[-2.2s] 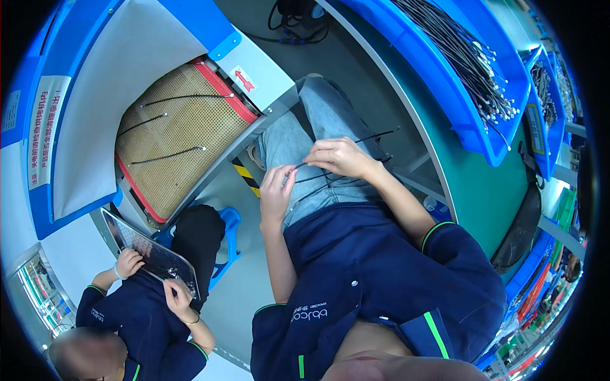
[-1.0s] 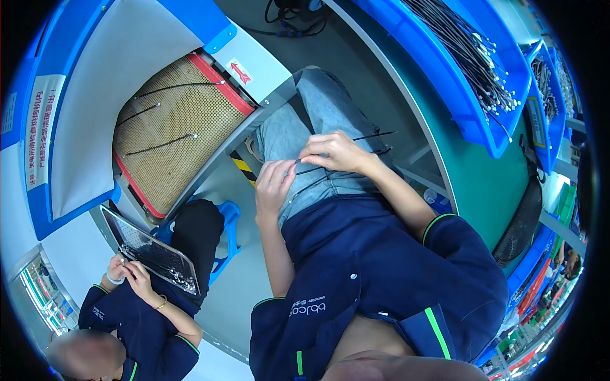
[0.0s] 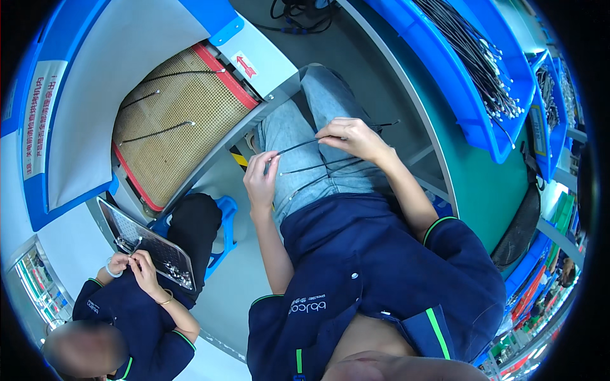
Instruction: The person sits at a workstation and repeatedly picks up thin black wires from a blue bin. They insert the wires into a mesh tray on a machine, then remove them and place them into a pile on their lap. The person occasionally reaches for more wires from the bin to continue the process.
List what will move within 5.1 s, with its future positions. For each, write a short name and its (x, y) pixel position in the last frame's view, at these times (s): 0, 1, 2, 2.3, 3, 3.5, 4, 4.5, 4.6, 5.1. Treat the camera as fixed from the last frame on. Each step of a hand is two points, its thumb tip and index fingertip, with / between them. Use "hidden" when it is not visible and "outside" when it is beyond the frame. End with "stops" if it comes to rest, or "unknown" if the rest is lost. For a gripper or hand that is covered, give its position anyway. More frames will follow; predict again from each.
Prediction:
thin black wire with metal ends: (326, 137) (310, 141) (290, 142) (286, 146) (291, 145) (282, 150) (291, 145) stops
left hand: (277, 157)/(271, 151) (282, 151)/(282, 144) (247, 164)/(248, 157) (250, 163)/(250, 155) (249, 163)/(250, 156) (255, 161)/(255, 156) (266, 156)/(268, 151) (265, 158)/(267, 152) (265, 157)/(267, 151) (269, 155)/(272, 150)
right hand: (322, 142)/(319, 136) (302, 150)/(302, 143) (338, 128)/(339, 123) (339, 133)/(340, 127) (342, 131)/(341, 126) (341, 135)/(342, 131) (339, 136)/(339, 132) (341, 133)/(341, 130) (341, 133)/(341, 130) (347, 139)/(348, 137)

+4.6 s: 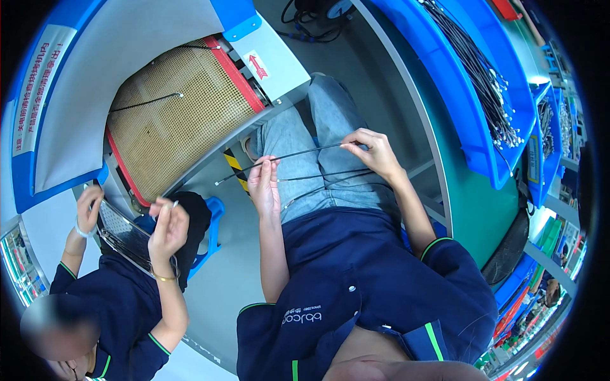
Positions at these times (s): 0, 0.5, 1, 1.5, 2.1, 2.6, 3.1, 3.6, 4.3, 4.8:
thin black wire with metal ends: (294, 154) (298, 156) (301, 152) (283, 146) (188, 99) (183, 98) (192, 85) stops
thin black wire with metal ends: (330, 174) (330, 174) (330, 174) (330, 174) (330, 174) (330, 174) (330, 174) (334, 164) (348, 160) (348, 157)
left hand: (264, 162)/(267, 157) (269, 161)/(272, 156) (284, 152)/(286, 146) (279, 142)/(282, 135) (316, 183)/(314, 171) (317, 185)/(317, 174) (315, 179)/(316, 174) (293, 181)/(292, 177) (300, 176)/(298, 170) (297, 177)/(296, 173)
right hand: (344, 146)/(344, 142) (349, 153)/(350, 151) (348, 153)/(350, 143) (330, 148)/(333, 141) (237, 104)/(242, 98) (225, 102)/(230, 94) (329, 174)/(326, 165) (329, 171)/(323, 163) (311, 176)/(310, 170) (317, 171)/(316, 166)

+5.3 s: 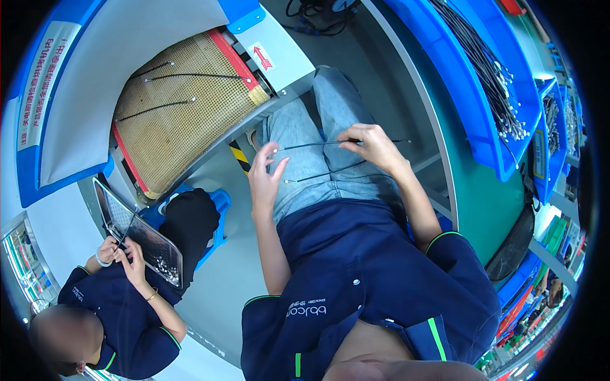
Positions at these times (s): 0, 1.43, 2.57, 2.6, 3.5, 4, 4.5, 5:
thin black wire with metal ends: (337, 143) (308, 141) (304, 136) (302, 136) (185, 87) (188, 80) (189, 66) (189, 66)
thin black wire with metal ends: (339, 170) (339, 170) (339, 170) (339, 170) (339, 170) (339, 170) (336, 156) (334, 147)
left hand: (283, 156)/(276, 148) (260, 158)/(262, 150) (267, 146)/(268, 139) (267, 145)/(267, 139) (318, 180)/(318, 169) (320, 182)/(321, 173) (310, 170)/(310, 164) (283, 168)/(282, 163)
right hand: (342, 145)/(340, 139) (350, 137)/(352, 134) (335, 138)/(336, 131) (334, 137)/(336, 130) (237, 86)/(240, 84) (231, 80)/(234, 76) (324, 163)/(321, 157) (340, 153)/(334, 145)

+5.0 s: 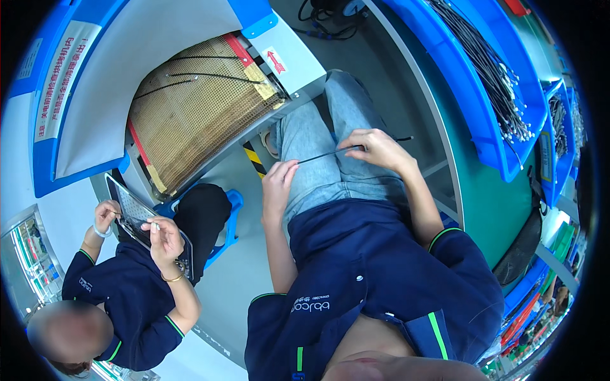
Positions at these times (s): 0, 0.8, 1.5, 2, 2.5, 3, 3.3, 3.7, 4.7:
thin black wire with metal ends: (345, 149) (334, 148) (338, 152) (339, 156) (331, 151) (336, 149) (339, 158) (341, 153) (362, 139)
left hand: (295, 167)/(295, 163) (283, 174)/(282, 171) (299, 171)/(300, 169) (297, 168)/(298, 168) (282, 170)/(284, 170) (295, 175)/(298, 174) (299, 173)/(302, 173) (316, 178)/(320, 178) (312, 166)/(311, 161)
right hand: (351, 154)/(345, 147) (385, 139)/(381, 132) (389, 127)/(386, 122) (373, 140)/(374, 130) (376, 140)/(373, 135) (381, 126)/(381, 123) (377, 132)/(374, 127) (374, 136)/(368, 131) (339, 158)/(337, 152)

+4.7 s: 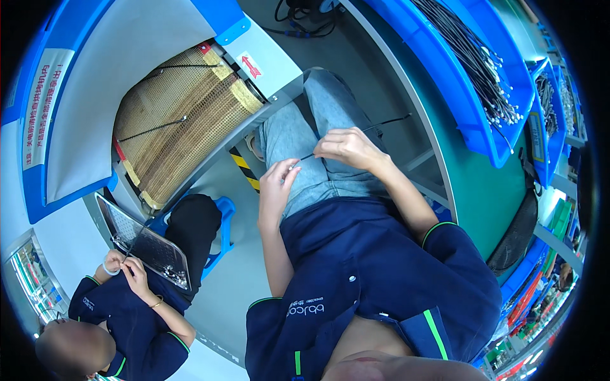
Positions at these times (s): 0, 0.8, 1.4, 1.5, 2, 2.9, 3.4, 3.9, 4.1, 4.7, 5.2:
thin black wire with metal ends: (345, 136) (339, 145) (336, 149) (334, 149) (324, 147) (292, 147) (288, 147) (290, 147) (292, 147) (298, 144) (297, 143)
left hand: (296, 168)/(296, 163) (304, 170)/(299, 165) (301, 166)/(300, 161) (299, 166)/(298, 161) (280, 165)/(276, 160) (261, 156)/(261, 150) (257, 157)/(257, 150) (263, 156)/(263, 150) (265, 156)/(265, 149) (281, 148)/(281, 141) (274, 148)/(275, 141)
right hand: (323, 157)/(320, 152) (315, 169)/(311, 163) (312, 164)/(310, 158) (314, 162)/(313, 156) (325, 152)/(324, 146) (339, 141)/(337, 135) (340, 136)/(337, 129) (345, 136)/(344, 130) (345, 137)/(347, 130) (357, 133)/(361, 130) (354, 134)/(356, 129)

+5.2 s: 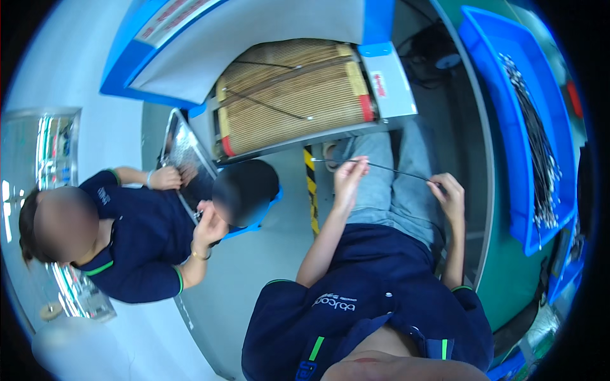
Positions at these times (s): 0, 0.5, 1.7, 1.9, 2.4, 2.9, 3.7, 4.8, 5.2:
thin black wire with metal ends: (383, 168) (374, 160) (315, 87) (330, 84) stops
bundle of black wires: hidden hidden hidden hidden hidden (535, 144) (568, 127) (523, 140) (548, 130)
left hand: (361, 162)/(364, 157) (347, 156)/(349, 151) (389, 341)/(393, 339) (396, 369)/(399, 363) (388, 326)/(379, 336) (391, 189)/(392, 200) (380, 181)/(382, 189) (376, 178)/(377, 186) (373, 175)/(375, 184)
right hand: (429, 184)/(433, 181) (407, 171)/(411, 164) (343, 102)/(347, 99) (342, 78)/(345, 77) (503, 55)/(504, 50) (533, 128)/(533, 126) (557, 121)/(560, 127) (517, 143)/(523, 138) (542, 137)/(543, 133)

